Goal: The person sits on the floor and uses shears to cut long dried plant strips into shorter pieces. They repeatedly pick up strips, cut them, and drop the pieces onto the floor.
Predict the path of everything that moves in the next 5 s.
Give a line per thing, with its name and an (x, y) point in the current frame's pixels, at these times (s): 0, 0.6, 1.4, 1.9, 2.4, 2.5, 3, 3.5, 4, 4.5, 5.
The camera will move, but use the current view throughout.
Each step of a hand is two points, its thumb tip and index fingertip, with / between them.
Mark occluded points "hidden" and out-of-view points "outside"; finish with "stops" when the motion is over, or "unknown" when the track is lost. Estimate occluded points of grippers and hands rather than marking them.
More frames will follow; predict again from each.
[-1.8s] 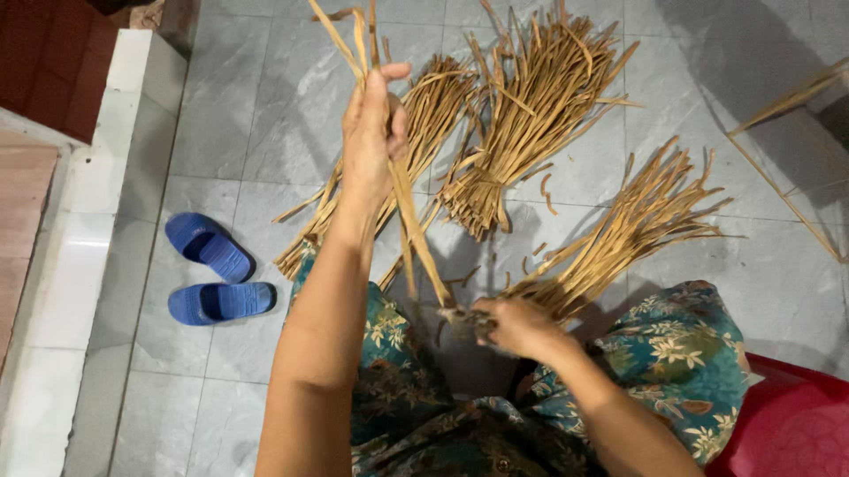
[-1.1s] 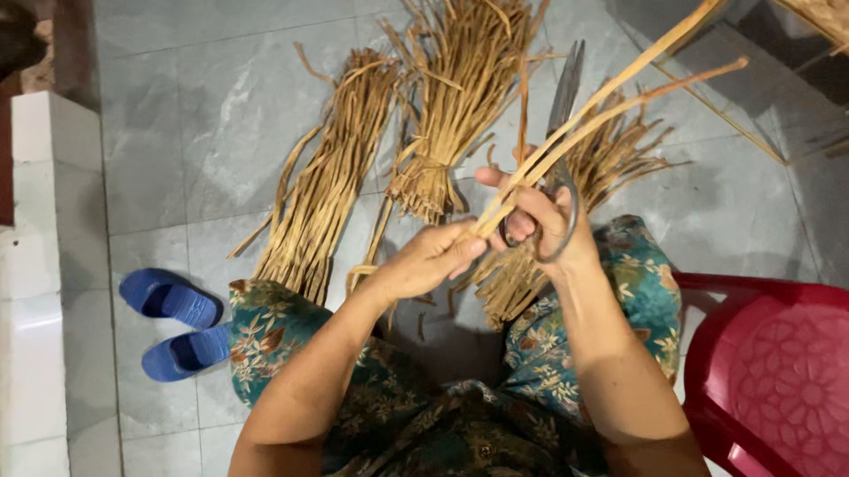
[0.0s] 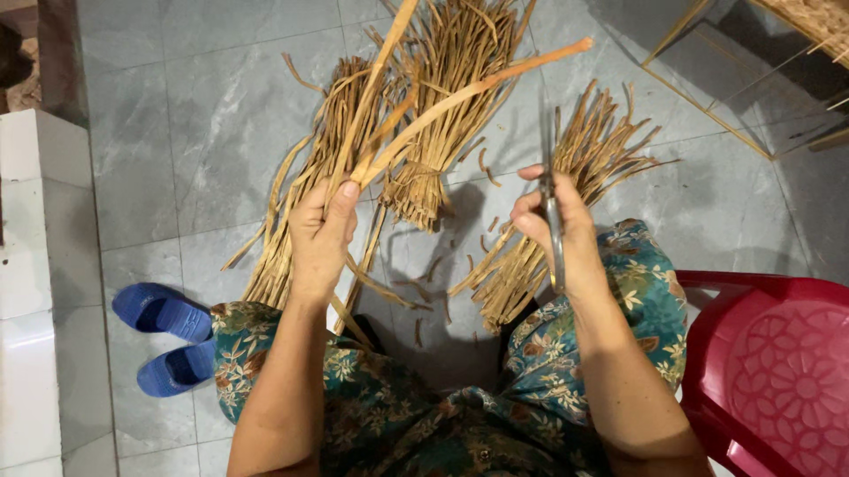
large metal shears: (550, 205) (540, 200) (496, 212) (562, 188) (566, 175) (578, 165) (438, 240) (511, 227) (687, 156) (781, 172) (716, 181)
small bunch of dried plant strips: (338, 192) (352, 203) (363, 212) (370, 215) (376, 222) (368, 202) (365, 159) (494, 175) (606, 183) (567, 202) hidden
left hand: (350, 187)/(361, 194) (362, 205)/(372, 208) (367, 218)/(375, 232) (372, 220)/(382, 228) (384, 224)/(394, 228) (371, 205)/(385, 205) (359, 176)/(377, 140) (474, 224)/(449, 155) (514, 273)/(517, 260) (536, 258)/(521, 238) (506, 262)/(504, 242)
right hand: (514, 216)/(524, 175) (515, 226)/(511, 194) (476, 246)/(477, 216) (524, 210)/(536, 167) (532, 201)/(541, 175) (537, 190)/(546, 167) (416, 272)/(423, 228) (472, 216)/(477, 200) (631, 151)/(650, 145) (782, 149)/(773, 140) (734, 144)/(721, 142)

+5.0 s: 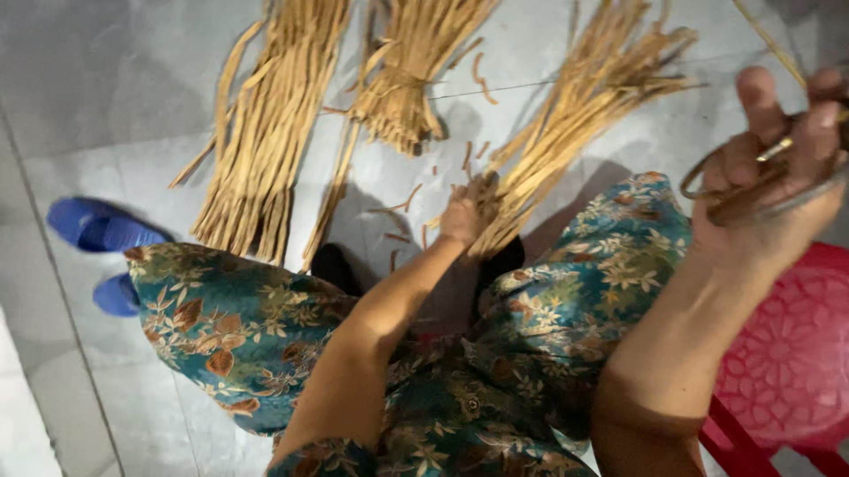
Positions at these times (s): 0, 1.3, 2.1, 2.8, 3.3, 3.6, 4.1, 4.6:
large metal shears: (783, 166) (702, 118) (700, 101) (460, 192) (455, 183) (450, 189) (474, 185) (441, 198)
small bunch of dried plant strips: hidden hidden (345, 116) (328, 111) (346, 119) (331, 125) (284, 120) (318, 121)
left hand: (495, 205)/(495, 183) (290, 224)/(276, 210) (360, 151)/(366, 139) (343, 114)/(346, 50) (337, 123)/(362, 64) (323, 109)/(338, 53) (258, 98)/(258, 43) (314, 114)/(312, 63)
right hand: (828, 119)/(807, 111) (711, 96)/(696, 94) (686, 93)/(680, 81) (424, 227)/(443, 193) (421, 224)/(437, 190) (423, 228)/(435, 193) (441, 215)/(443, 189) (406, 235)/(426, 193)

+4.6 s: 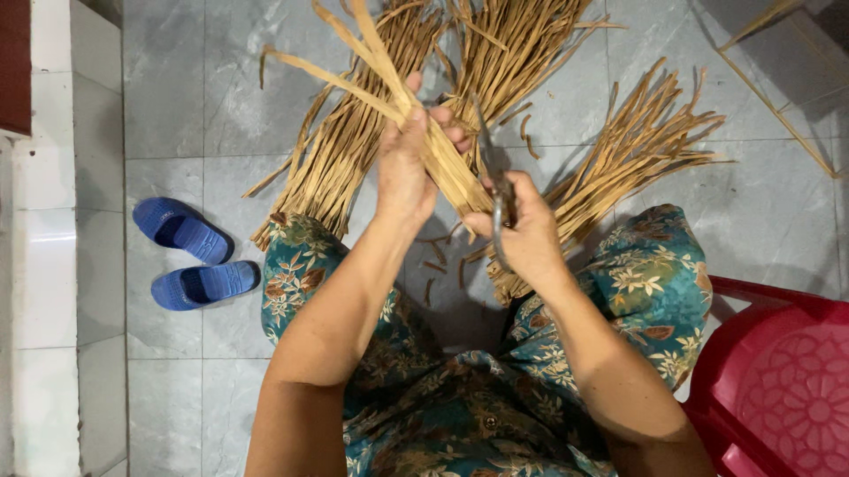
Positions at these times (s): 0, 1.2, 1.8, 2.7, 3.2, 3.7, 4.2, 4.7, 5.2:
large metal shears: (497, 192) (489, 239) (569, 185) (580, 184) (625, 177) (660, 165) (661, 155) (621, 159) (607, 164)
small bunch of dried plant strips: (414, 119) (331, 101) (424, 158) (425, 177) (425, 179) (433, 200) (428, 155) (440, 138) (441, 133)
left hand: (415, 112)/(416, 81) (339, 38)/(359, 24) (442, 171)/(458, 167) (443, 195)/(457, 196) (438, 197)/(451, 199) (442, 217)/(452, 213) (449, 178)/(461, 175) (460, 147)/(473, 161) (462, 142)/(473, 160)
right hand: (465, 220)/(485, 188) (507, 267)/(498, 249) (544, 215)/(545, 174) (551, 209)/(554, 176) (585, 192)/(592, 158) (618, 185)/(622, 156) (622, 169)/(624, 142) (585, 174)/(589, 149) (573, 177)/(575, 151)

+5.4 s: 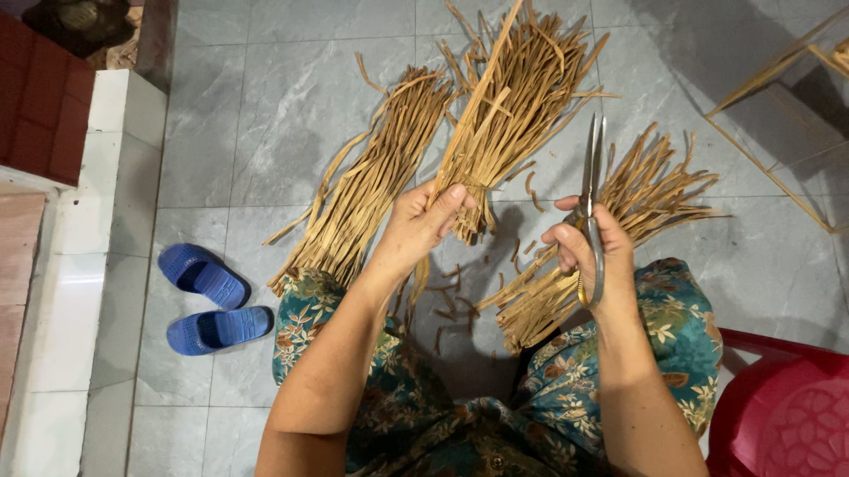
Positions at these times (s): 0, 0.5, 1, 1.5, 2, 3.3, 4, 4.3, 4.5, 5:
large metal shears: (588, 212) (586, 212) (584, 212) (573, 218) (494, 260) (826, 256) (741, 262) (705, 241) (688, 226) (684, 203)
small bunch of dried plant strips: (443, 183) (441, 182) (441, 182) (440, 182) (458, 181) (622, 244) hidden hidden hidden hidden
left hand: (461, 189)/(471, 206) (459, 188)/(469, 203) (459, 188)/(470, 203) (460, 186)/(471, 203) (466, 178)/(486, 197) (569, 291)/(556, 286) (459, 261)/(456, 250) (354, 262)/(338, 243) (361, 266)/(348, 255) (364, 260)/(357, 254)
right hand: (557, 226)/(560, 204) (556, 225)/(559, 205) (553, 228)/(557, 206) (541, 228)/(544, 212) (459, 282)/(471, 249) (806, 222)/(834, 223) (762, 219)/(754, 253) (719, 210)/(718, 246) (696, 188)/(696, 173) (666, 188)/(678, 177)

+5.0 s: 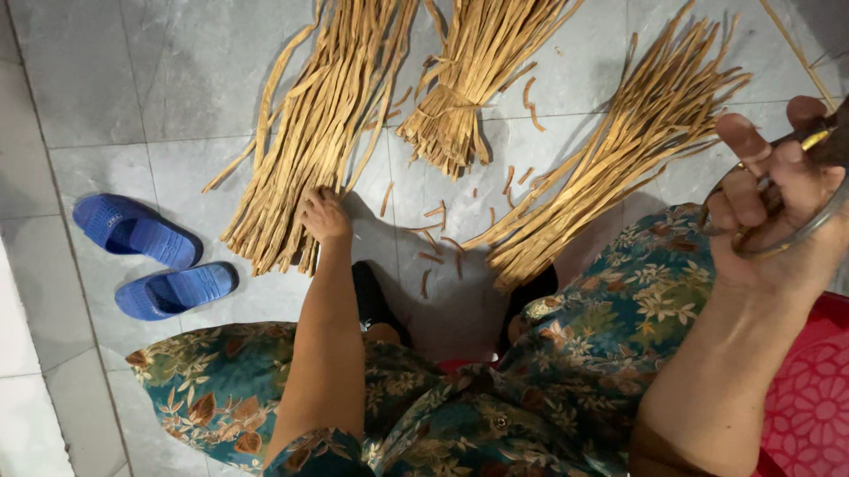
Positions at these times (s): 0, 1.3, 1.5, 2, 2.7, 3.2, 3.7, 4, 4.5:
large metal shears: (796, 179) (651, 217) (538, 234) (528, 234) (460, 271) (533, 215) (677, 233) (662, 235) (612, 244)
small bunch of dried plant strips: (356, 139) (415, 109) (433, 126) (475, 152) (361, 119) (345, 80) (459, 205) (457, 214) (458, 258)
left hand: (334, 196)/(324, 189) (416, 97)/(427, 74) (437, 135)/(447, 109) (479, 165)/(487, 133) (312, 9)/outside (352, 87)/(388, 54) (465, 223)/(483, 214) (458, 232)/(479, 216) (467, 272)/(492, 259)
right hand: (776, 155)/(795, 133) (597, 223)/(616, 189) (502, 265)/(517, 228) (487, 258)/(508, 233) (447, 288)/(457, 269) (530, 255)/(538, 208) (620, 270)/(650, 203) (619, 276)/(629, 224) (580, 276)/(579, 213)

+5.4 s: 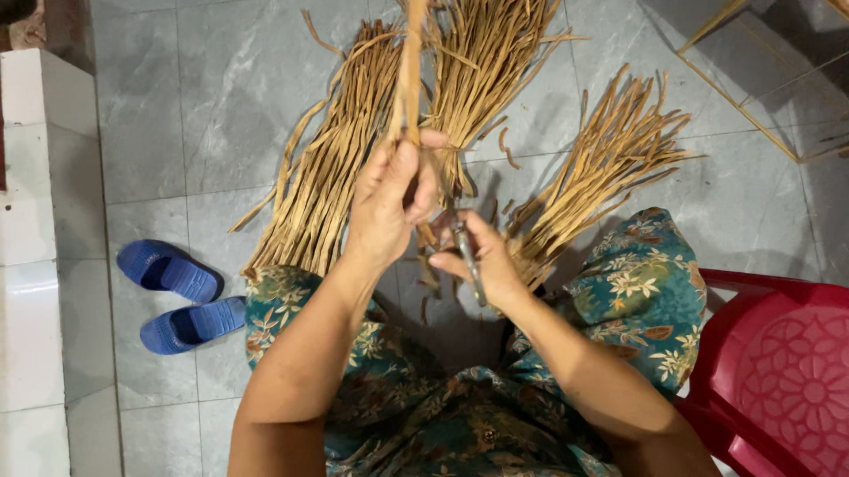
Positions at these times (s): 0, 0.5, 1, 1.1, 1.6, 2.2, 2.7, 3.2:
large metal shears: (463, 245) (516, 228) (708, 174) (735, 177) (800, 197) (711, 207) (672, 182) (666, 178)
small bunch of dried plant strips: (407, 146) (500, 175) (658, 173) (663, 178) (571, 207) hidden hidden hidden
left hand: (403, 146)/(440, 139) (482, 196)/(455, 118) (539, 271)/(548, 261) (537, 265)/(546, 263) (538, 260)/(516, 250) (398, 227)/(389, 210) (337, 256)/(317, 248) (332, 255)/(323, 247)
right hand: (426, 257)/(436, 223) (478, 217)/(483, 201) (646, 173)/(662, 162) (668, 175)/(687, 159) (768, 184)/(791, 167) (725, 182)/(728, 172) (670, 166)/(672, 159) (654, 167)/(660, 156)

